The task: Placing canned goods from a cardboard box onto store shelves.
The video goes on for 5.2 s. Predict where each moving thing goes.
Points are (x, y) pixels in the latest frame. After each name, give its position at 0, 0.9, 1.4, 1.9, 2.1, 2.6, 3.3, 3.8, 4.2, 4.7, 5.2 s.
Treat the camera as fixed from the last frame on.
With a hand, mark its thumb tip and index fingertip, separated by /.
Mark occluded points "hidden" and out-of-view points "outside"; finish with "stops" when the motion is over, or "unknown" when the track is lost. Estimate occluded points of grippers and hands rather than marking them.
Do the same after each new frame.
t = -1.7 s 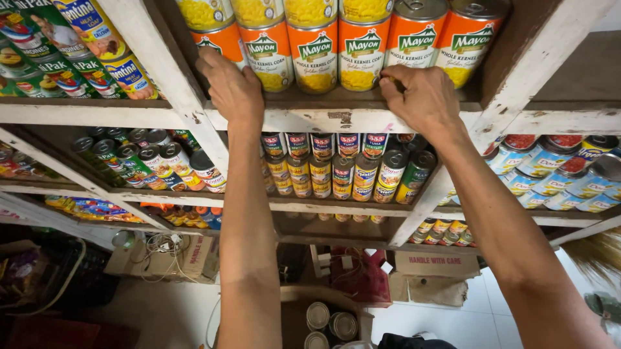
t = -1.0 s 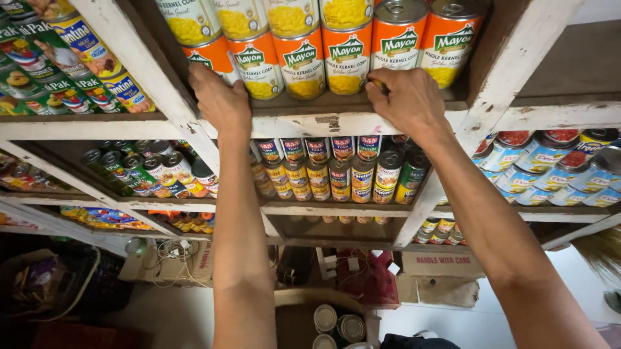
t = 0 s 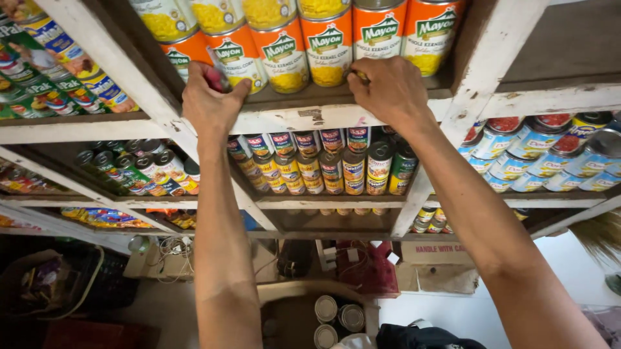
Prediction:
left hand: (243, 81)/(214, 80) (285, 79)/(263, 72) (372, 17)/outside outside outside (367, 10)/outside outside (308, 208)/(306, 201) (300, 317)/(294, 312) (289, 337)/(292, 333) outside/(294, 348)
right hand: (351, 76)/(355, 70) (348, 76)/(352, 67) (350, 85)/(364, 87) (356, 84)/(363, 84) (354, 83)/(363, 84) (354, 85)/(367, 88) (352, 82)/(362, 83) (353, 81)/(365, 85) (350, 85)/(358, 88) (353, 87)/(361, 90) (311, 274)/(321, 272)

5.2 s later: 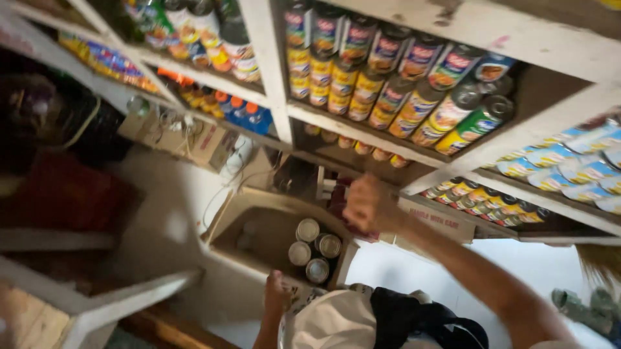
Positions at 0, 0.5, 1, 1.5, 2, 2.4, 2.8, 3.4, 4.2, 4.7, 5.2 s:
orange and white Mayon corn can: (250, 229) (250, 229) (250, 229) (250, 229) (250, 229) (250, 229) (250, 229) (259, 224) (273, 213) (278, 210) (304, 212)
left hand: (287, 285)/(279, 269) (281, 316)/(268, 303) (275, 306)/(264, 295) (272, 265)/(270, 257) (272, 239)/(273, 238) (277, 230)/(270, 230) (269, 218)/(261, 218) (268, 222)/(258, 220) (278, 217)/(262, 212) (284, 219)/(266, 209) (297, 228)/(283, 202)
right hand: (347, 212)/(359, 214) (323, 277)/(325, 273) (328, 271)/(340, 273) (321, 251)/(322, 250) (321, 222)/(316, 211) (312, 202)/(311, 197) (315, 197)/(316, 194) (319, 200)/(319, 196) (311, 204)/(314, 201) (305, 210)/(308, 201) (323, 206)/(315, 200)

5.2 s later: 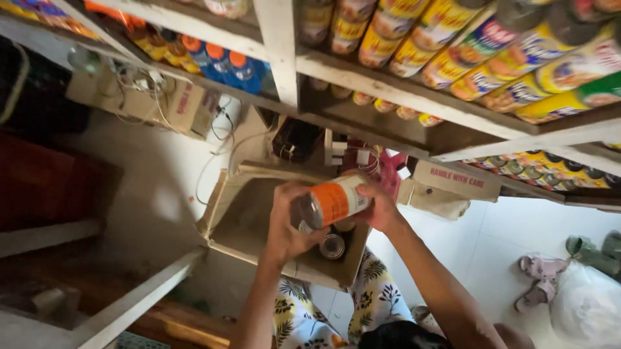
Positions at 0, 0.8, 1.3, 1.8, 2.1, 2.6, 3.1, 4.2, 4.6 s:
orange and white Mayon corn can: (336, 202) (476, 235) outside hidden hidden hidden hidden hidden hidden
left hand: (328, 230)/(303, 189) (470, 256)/(447, 189) outside/(596, 225) outside unknown
right hand: (360, 187)/(345, 176) (502, 269)/(498, 198) (548, 344)/(538, 225) outside unknown

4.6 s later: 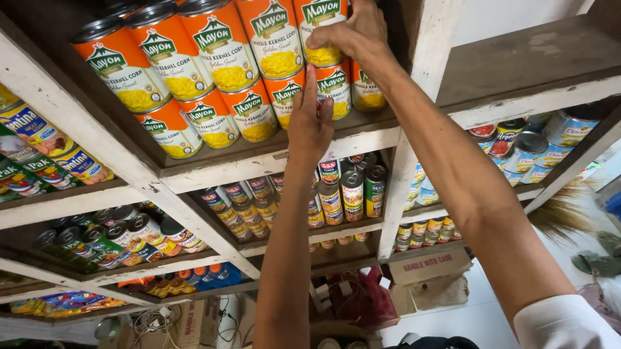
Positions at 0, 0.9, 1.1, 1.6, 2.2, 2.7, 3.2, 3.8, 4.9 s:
orange and white Mayon corn can: (323, 24) (325, 24) (324, 24) (323, 26) (323, 26) (324, 25) (329, 38) (329, 38) hidden
left hand: (331, 102)/(308, 67) (337, 104)/(310, 67) (337, 104)/(310, 67) (337, 106)/(311, 70) (338, 109)/(305, 68) (339, 110)/(305, 67) (335, 109)/(311, 70) (339, 108)/(329, 113) outside
right hand: (317, 40)/(334, 7) (316, 54)/(325, 20) (314, 56)/(324, 21) (319, 66)/(327, 25) (318, 68)/(328, 26) (320, 72)/(329, 30) (348, 115)/(357, 98) (379, 245)/(382, 245) (413, 314)/(412, 303)

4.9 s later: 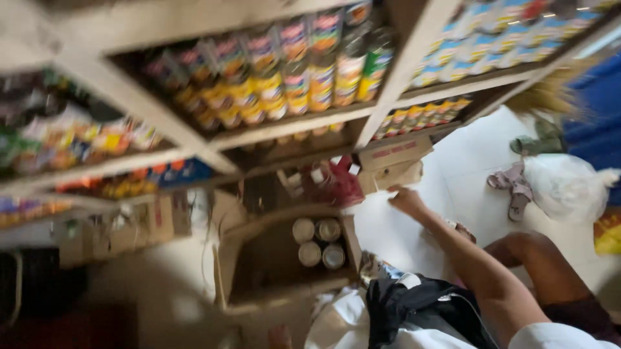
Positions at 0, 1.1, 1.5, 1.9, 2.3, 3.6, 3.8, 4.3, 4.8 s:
left hand: (288, 318)/(285, 312) (284, 337)/(284, 335) (305, 335)/(301, 332) (316, 331)/(317, 329) (315, 320)/(316, 318) (258, 251)/(254, 255) (259, 246)/(255, 250) (257, 246)/(251, 250) (249, 259)/(243, 262)
right hand: (391, 200)/(389, 191) (343, 269)/(351, 268) (364, 264)/(366, 261) (372, 246)/(384, 246) (365, 238)/(379, 237) (309, 225)/(301, 212) (306, 214)/(299, 200) (317, 212)/(311, 197) (313, 209)/(311, 194)

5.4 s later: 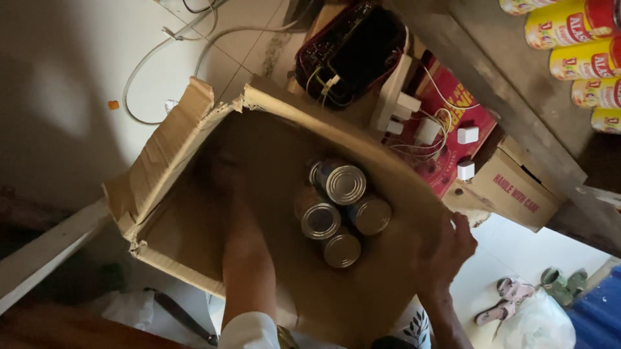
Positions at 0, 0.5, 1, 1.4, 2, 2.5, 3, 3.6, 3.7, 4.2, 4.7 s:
orange and white Mayon corn can: (213, 167) (256, 179) outside outside hidden hidden hidden hidden hidden hidden hidden
left hand: (248, 146)/(233, 139) (277, 181)/(244, 172) outside unknown
right hand: (416, 239)/(448, 215) (393, 272)/(418, 246) outside unknown

